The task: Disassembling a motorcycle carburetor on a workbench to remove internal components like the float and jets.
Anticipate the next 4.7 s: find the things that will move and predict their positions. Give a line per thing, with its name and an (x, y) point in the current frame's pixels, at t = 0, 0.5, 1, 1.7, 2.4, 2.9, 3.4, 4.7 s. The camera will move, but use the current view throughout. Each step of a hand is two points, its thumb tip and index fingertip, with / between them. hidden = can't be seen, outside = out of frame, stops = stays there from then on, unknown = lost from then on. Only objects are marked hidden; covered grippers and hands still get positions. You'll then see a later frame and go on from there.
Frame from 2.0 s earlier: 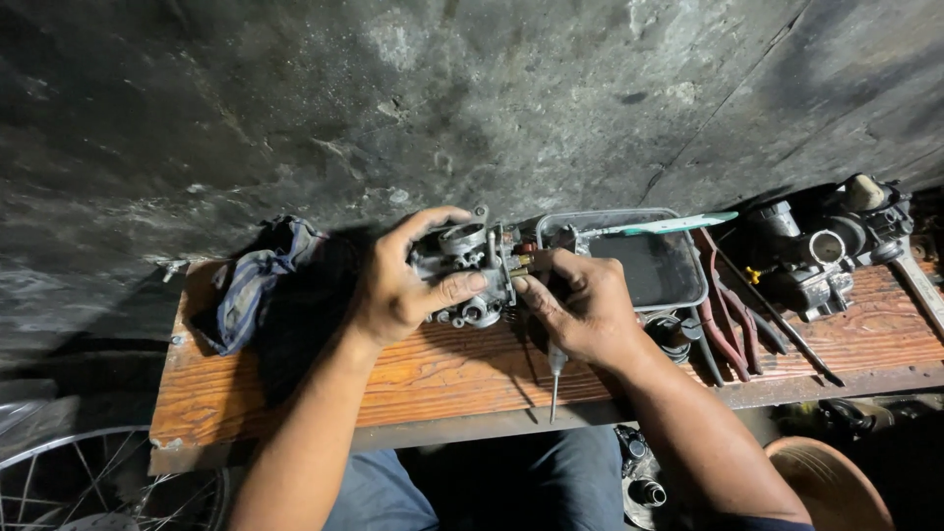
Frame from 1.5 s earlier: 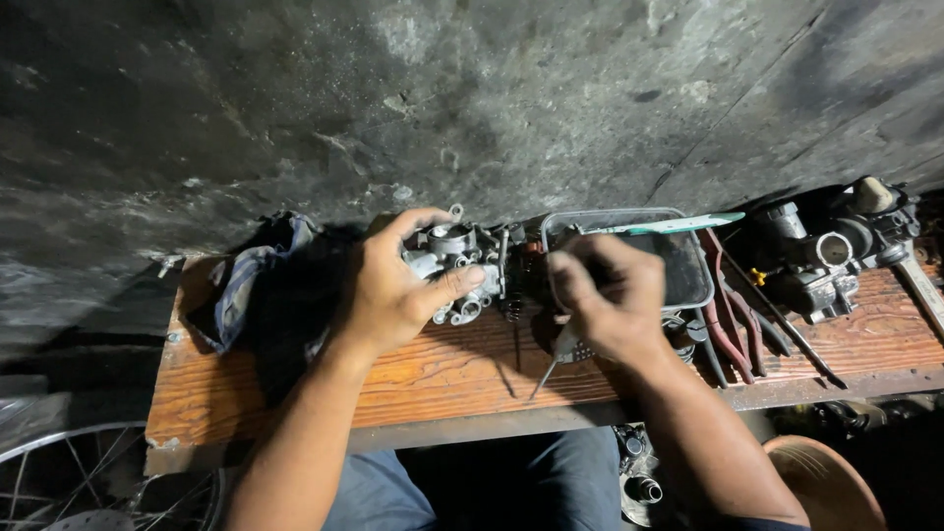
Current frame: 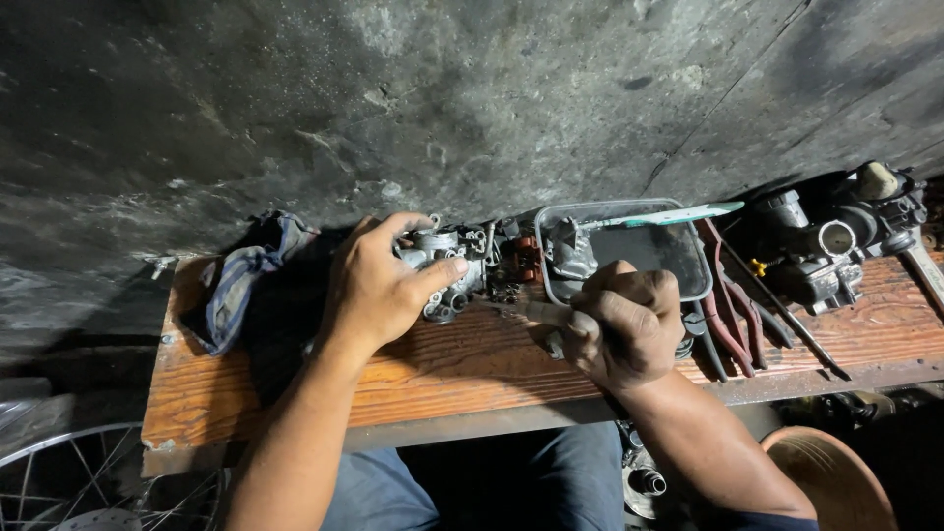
silver carburetor body: (440, 268) (441, 268) (440, 269) (440, 268) (448, 255) (465, 271) (429, 231) (447, 242)
clear-handled screwdriver: (540, 313) (542, 312) (522, 324) (543, 308) (553, 310) (556, 313) (581, 282) (474, 328)
left hand: (462, 268)/(429, 231) (466, 269)/(433, 229) (463, 267)/(430, 230) (460, 267)/(428, 227) (455, 291)/(449, 220) (458, 299)/(493, 274) (455, 268)/(415, 195) (480, 262)/(434, 199)
right hand: (582, 327)/(581, 308) (578, 324)/(576, 308) (547, 336)/(539, 337) (579, 336)/(586, 321) (579, 285)/(587, 277) (588, 272)/(587, 264) (648, 247)/(652, 238) (546, 328)/(571, 317)

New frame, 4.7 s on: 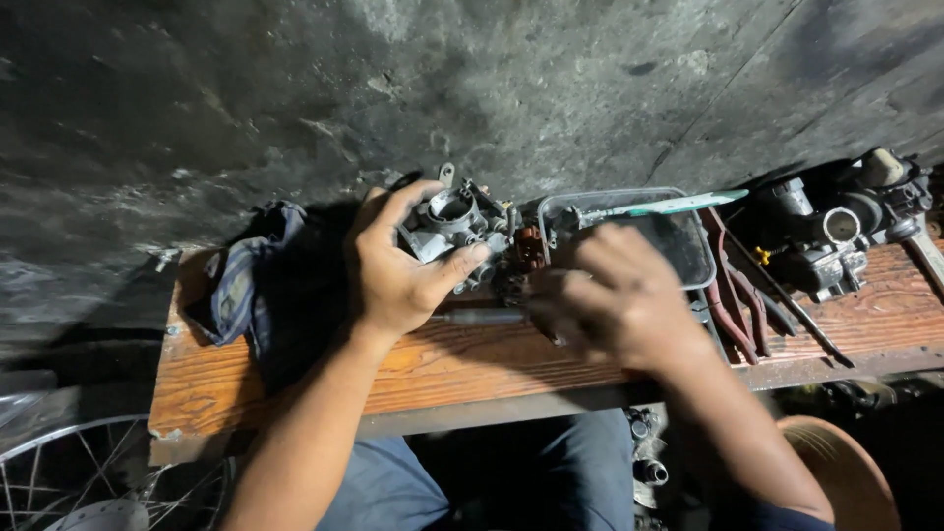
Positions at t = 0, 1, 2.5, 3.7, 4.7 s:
silver carburetor body: (451, 232) (470, 254) stops
thin dark metal pick tool: hidden hidden (586, 284) (556, 300) (580, 294)
left hand: (485, 251)/(438, 188) (498, 261)/(462, 205) (483, 240)/(443, 194) stops
right hand: (550, 317)/(576, 306) (611, 371)/(617, 364) (592, 285)/(603, 276) (537, 295)/(532, 287) (559, 292)/(548, 282)

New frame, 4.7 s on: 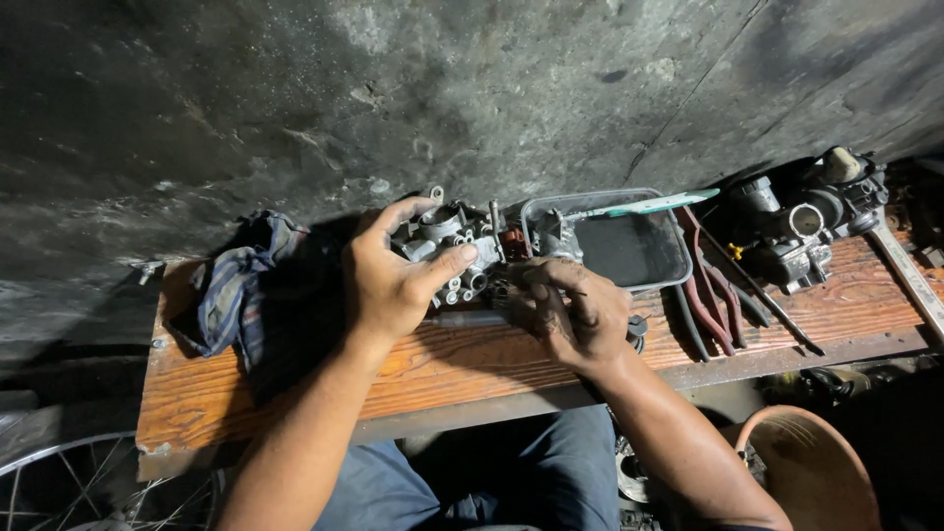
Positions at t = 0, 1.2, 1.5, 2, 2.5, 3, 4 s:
thin dark metal pick tool: (561, 292) (537, 294) (540, 301) (543, 311) (545, 320) (554, 320) (585, 305)
left hand: (473, 246)/(430, 202) (474, 248)/(428, 198) (473, 251)/(426, 200) (480, 262)/(429, 201) stops
right hand: (541, 290)/(530, 281) (538, 297)/(528, 297) (530, 299)/(519, 299) (507, 295)/(490, 288) (522, 302)/(507, 301) (527, 305)/(515, 298) (552, 297)/(542, 298)

